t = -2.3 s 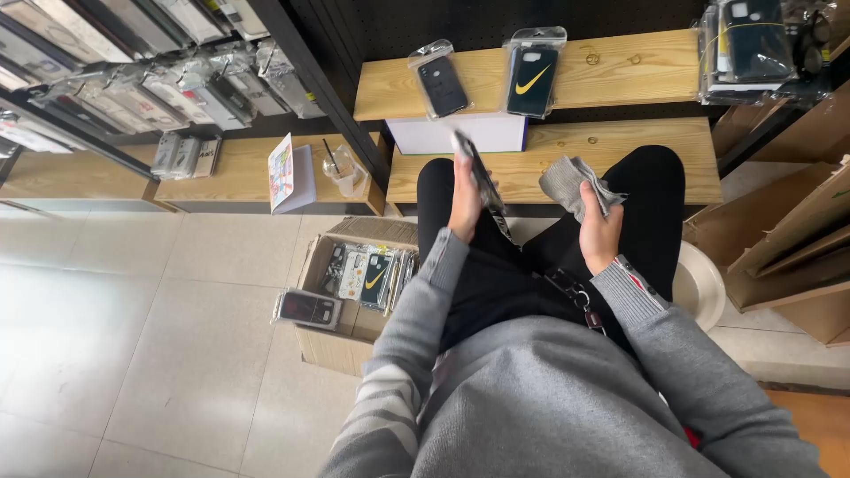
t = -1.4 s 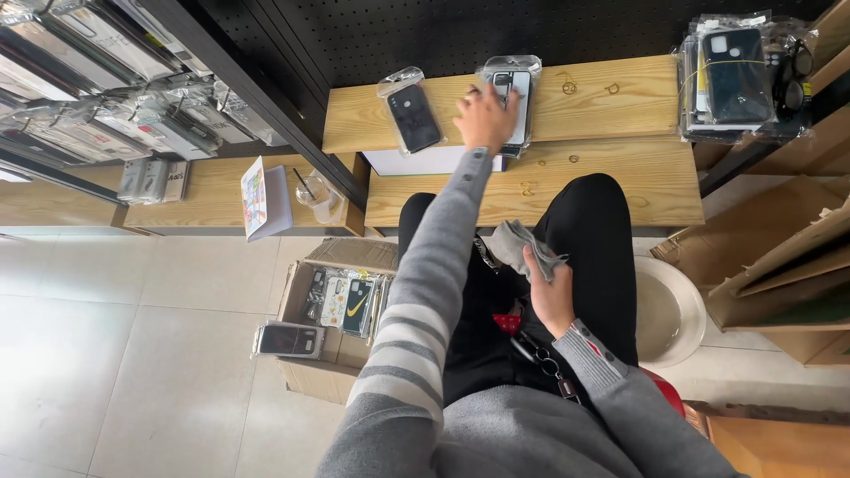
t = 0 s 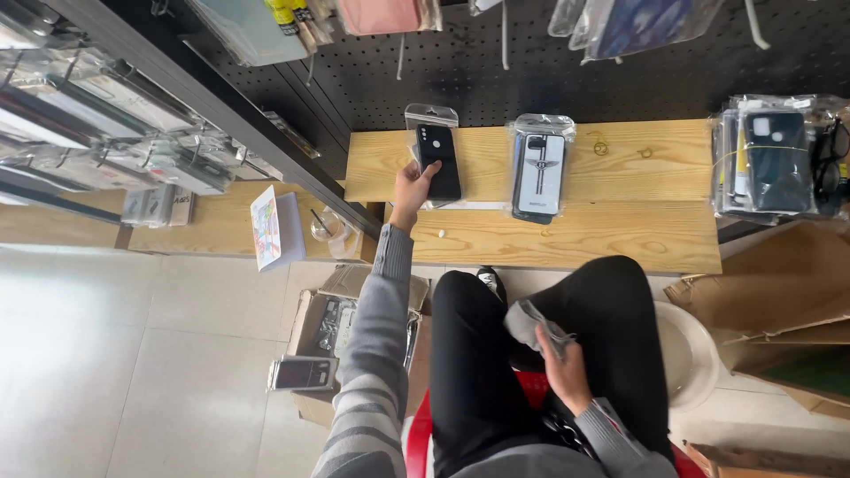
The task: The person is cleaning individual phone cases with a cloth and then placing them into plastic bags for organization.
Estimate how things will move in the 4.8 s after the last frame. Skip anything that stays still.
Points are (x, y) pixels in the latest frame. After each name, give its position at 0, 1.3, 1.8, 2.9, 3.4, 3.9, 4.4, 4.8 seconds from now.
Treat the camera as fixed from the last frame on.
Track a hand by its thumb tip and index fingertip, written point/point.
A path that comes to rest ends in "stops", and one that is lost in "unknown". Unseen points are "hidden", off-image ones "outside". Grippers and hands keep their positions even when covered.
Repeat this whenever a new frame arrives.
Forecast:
gray cleaning cloth: (535, 328) (567, 342) (541, 387) (538, 382) (520, 393) (512, 422) (530, 392) (529, 398)
bagged black phone case: (437, 159) (512, 339) (510, 361) (523, 371) (493, 360) (484, 353) (524, 372) (521, 358)
left hand: (438, 164)/(410, 179) (500, 334)/(494, 323) (501, 356)/(507, 331) (508, 355)/(524, 334) (468, 344)/(498, 327) (455, 344)/(489, 324) (498, 352)/(517, 334) (493, 347)/(493, 324)
right hand: (539, 332)/(546, 360) (569, 344)/(567, 331) (550, 398)/(535, 379) (542, 397)/(539, 368) (522, 415)/(512, 389) (513, 442)/(507, 423) (533, 408)/(526, 382) (524, 414)/(520, 385)

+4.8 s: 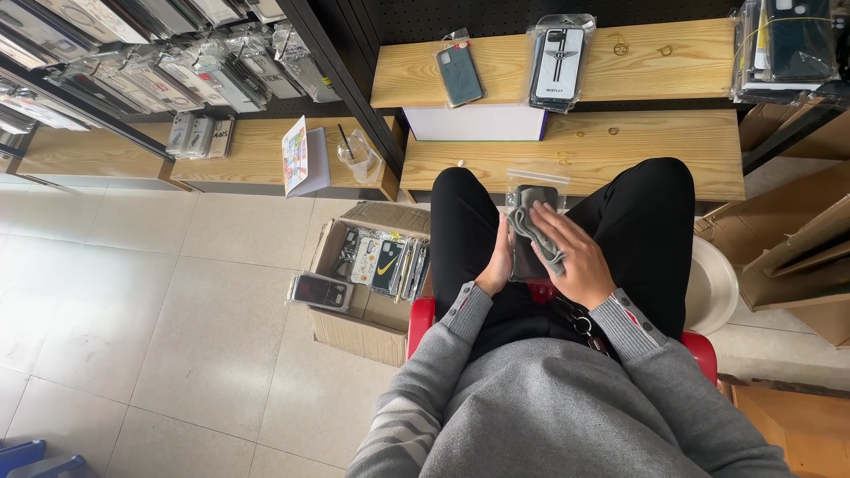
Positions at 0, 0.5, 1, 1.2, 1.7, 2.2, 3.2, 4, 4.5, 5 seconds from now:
gray cleaning cloth: (535, 226) (515, 254) (515, 250) (524, 241) (552, 217) (528, 234) (558, 220) (518, 251) (534, 230) (567, 215)
bagged black phone case: (531, 231) (500, 213) (517, 218) (530, 225) (541, 236) (500, 216) (535, 229) (487, 213) (519, 219) (543, 234)
left hand: (504, 219)/(506, 210) (468, 208)/(508, 207) (494, 208)/(526, 208) (505, 210)/(527, 211) (541, 217)/(556, 225) (475, 211)/(489, 204) (522, 201)/(531, 216) (455, 208)/(481, 209) (491, 219)/(504, 213) (547, 214)/(567, 223)
right hand: (530, 243)/(527, 213) (517, 270)/(504, 256) (518, 264)/(507, 247) (526, 253)/(518, 229) (551, 230)/(553, 201) (528, 248)/(522, 227) (560, 225)/(555, 203) (520, 264)/(511, 254) (536, 247)/(531, 222) (565, 226)/(568, 199)

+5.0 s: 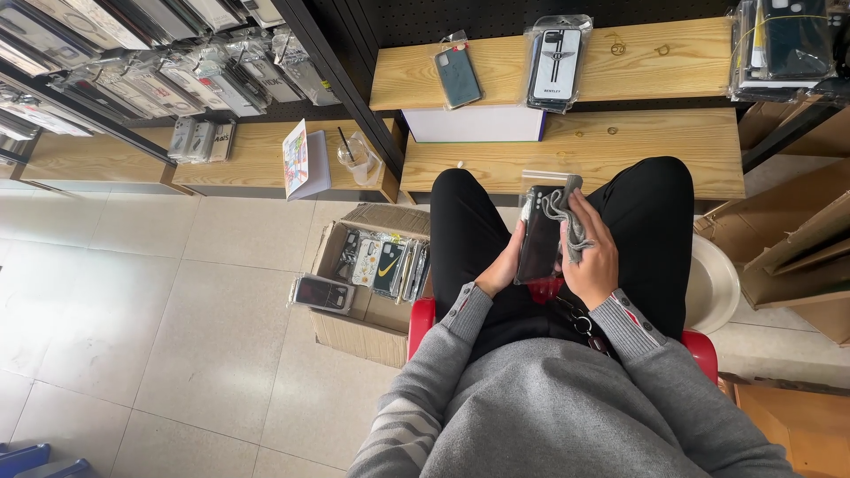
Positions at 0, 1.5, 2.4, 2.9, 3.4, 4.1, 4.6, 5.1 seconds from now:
gray cleaning cloth: (566, 214) (522, 239) (511, 254) (516, 252) (528, 229) (563, 216) (536, 229) (540, 230)
bagged black phone case: (542, 232) (531, 218) (521, 215) (532, 219) (543, 227) (542, 235) (507, 215) (511, 217)
left hand: (545, 212)/(566, 221) (501, 196)/(543, 225) (487, 214)/(528, 216) (486, 218)/(529, 222) (510, 224)/(548, 253) (551, 239)/(560, 259) (496, 218)/(508, 219) (502, 221)/(511, 222)
right hand: (563, 224)/(566, 197) (527, 252)/(516, 228) (513, 268)/(500, 254) (518, 265)/(509, 246) (540, 241)/(530, 214) (580, 221)/(571, 195) (551, 242)/(535, 217) (557, 244)/(538, 217)

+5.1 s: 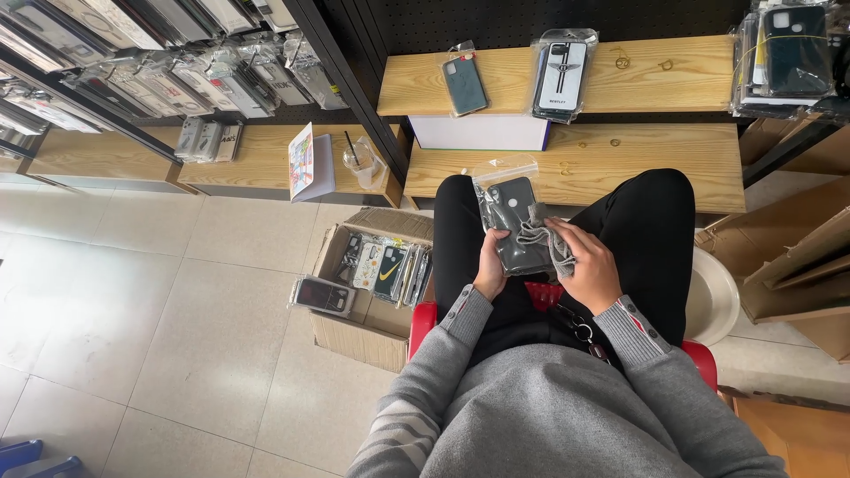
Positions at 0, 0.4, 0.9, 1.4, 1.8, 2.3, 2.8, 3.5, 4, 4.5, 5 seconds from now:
gray cleaning cloth: (545, 238) (551, 230) (555, 224) (536, 246) (541, 239) (574, 220) (570, 220) (566, 220) (566, 222) (567, 222) (572, 222)
bagged black phone case: (515, 224) (528, 229) (534, 234) (495, 220) (511, 223) (528, 219) (539, 92) (562, 76) stops
bagged teal phone case: (464, 84) (464, 84) (464, 84) (464, 84) (464, 84) (464, 84) (464, 84) (464, 84) (464, 84) (472, 84) (465, 162)
left hand: (507, 229)/(515, 229) (518, 235)/(520, 234) (517, 242)/(516, 241) (490, 221)/(492, 225) (502, 232)/(504, 233) (521, 227)/(518, 210) (531, 94)/(518, 86) (539, 73)/(527, 60) (456, 107)/(441, 117) (460, 100)/(458, 106) (480, 182)/(468, 170)
right hand: (561, 252)/(542, 225) (558, 239)/(549, 217) (558, 233)/(556, 212) (536, 250)/(534, 244) (544, 243)/(538, 228) (581, 219)/(577, 219) (573, 221)/(570, 225) (570, 222)/(567, 223) (569, 217)/(565, 220) (571, 219)/(567, 223) (571, 218)/(571, 216)

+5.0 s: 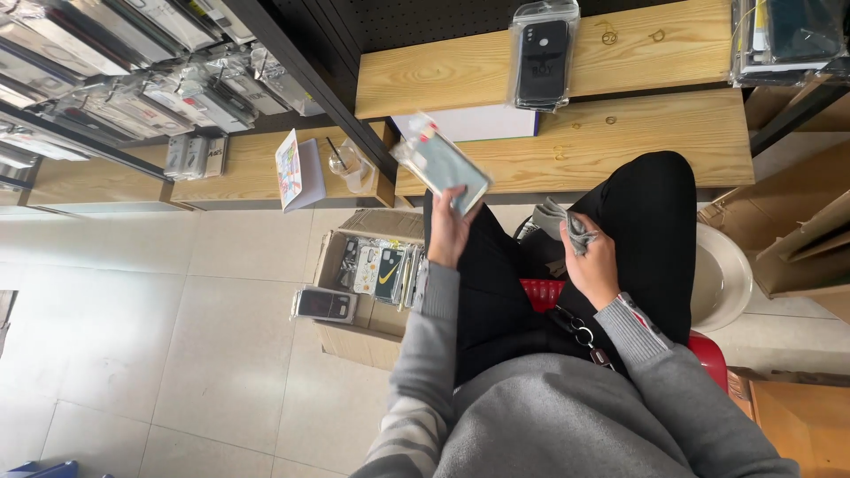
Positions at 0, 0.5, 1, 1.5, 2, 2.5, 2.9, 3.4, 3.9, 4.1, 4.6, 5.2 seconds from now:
gray cleaning cloth: (562, 223) (557, 229) (519, 253) (533, 237) (535, 233) (517, 258) (532, 239) (513, 261) (506, 265) (509, 261) (519, 253) (533, 248)
bagged teal phone case: (445, 167) (502, 220) (492, 220) (522, 230) (528, 235) (518, 224) (533, 234) (519, 224) (492, 219) (492, 218) (500, 220) (503, 221)
left hand: (463, 187)/(451, 174) (501, 241)/(510, 218) (471, 219)/(513, 220) (501, 224)/(535, 234) (510, 226)/(536, 229) (488, 221)/(530, 225) (503, 229)/(541, 239) (484, 222)/(528, 227) (464, 223)/(509, 219) (461, 226)/(505, 223) (464, 222)/(514, 222) (469, 221)/(516, 224)
right hand: (559, 219)/(560, 216) (558, 226)/(553, 210) (517, 269)/(502, 248) (537, 258)/(522, 223) (533, 250)/(527, 219) (516, 273)/(502, 245) (535, 255)/(521, 223) (511, 275)/(497, 247) (507, 285)/(491, 263) (510, 280)/(498, 258) (517, 266)/(508, 243) (537, 250)/(525, 236)

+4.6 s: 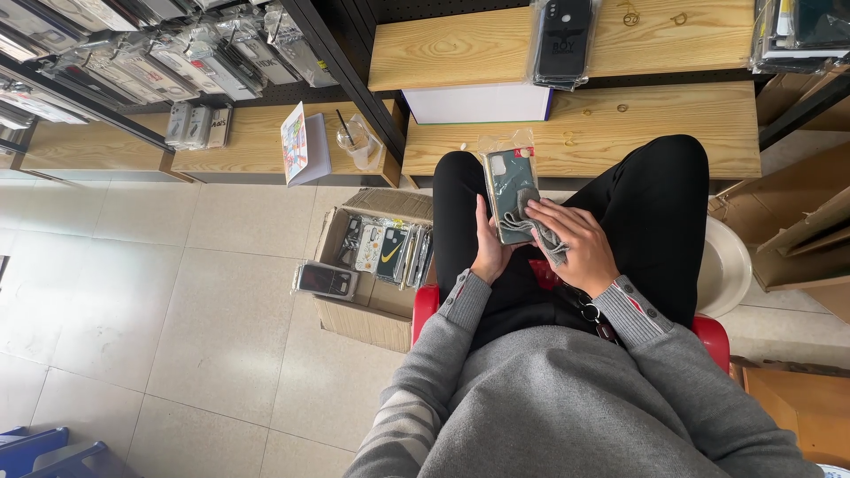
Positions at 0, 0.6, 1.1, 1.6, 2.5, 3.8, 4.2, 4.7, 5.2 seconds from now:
gray cleaning cloth: (534, 223) (550, 217) (530, 231) (528, 230) (525, 231) (535, 221) (540, 218) (537, 215) (566, 199)
bagged teal phone case: (514, 194) (516, 195) (520, 194) (520, 193) (522, 193) (517, 195) (521, 196) (518, 196) (545, 209)
left hand: (478, 194)/(526, 197) (482, 194)/(529, 199) (488, 195)/(528, 197) (488, 196)/(529, 200) (486, 195)/(528, 197) (482, 197)/(527, 197) (484, 196)/(529, 196) (483, 197)/(526, 197) (528, 204)/(559, 213)
right hand: (531, 237)/(524, 213) (554, 219)/(543, 204) (527, 242)/(517, 225) (524, 245)/(515, 226) (522, 248)/(512, 227) (533, 233)/(527, 214) (537, 228)/(529, 211) (534, 225)/(526, 208) (562, 207)/(557, 185)

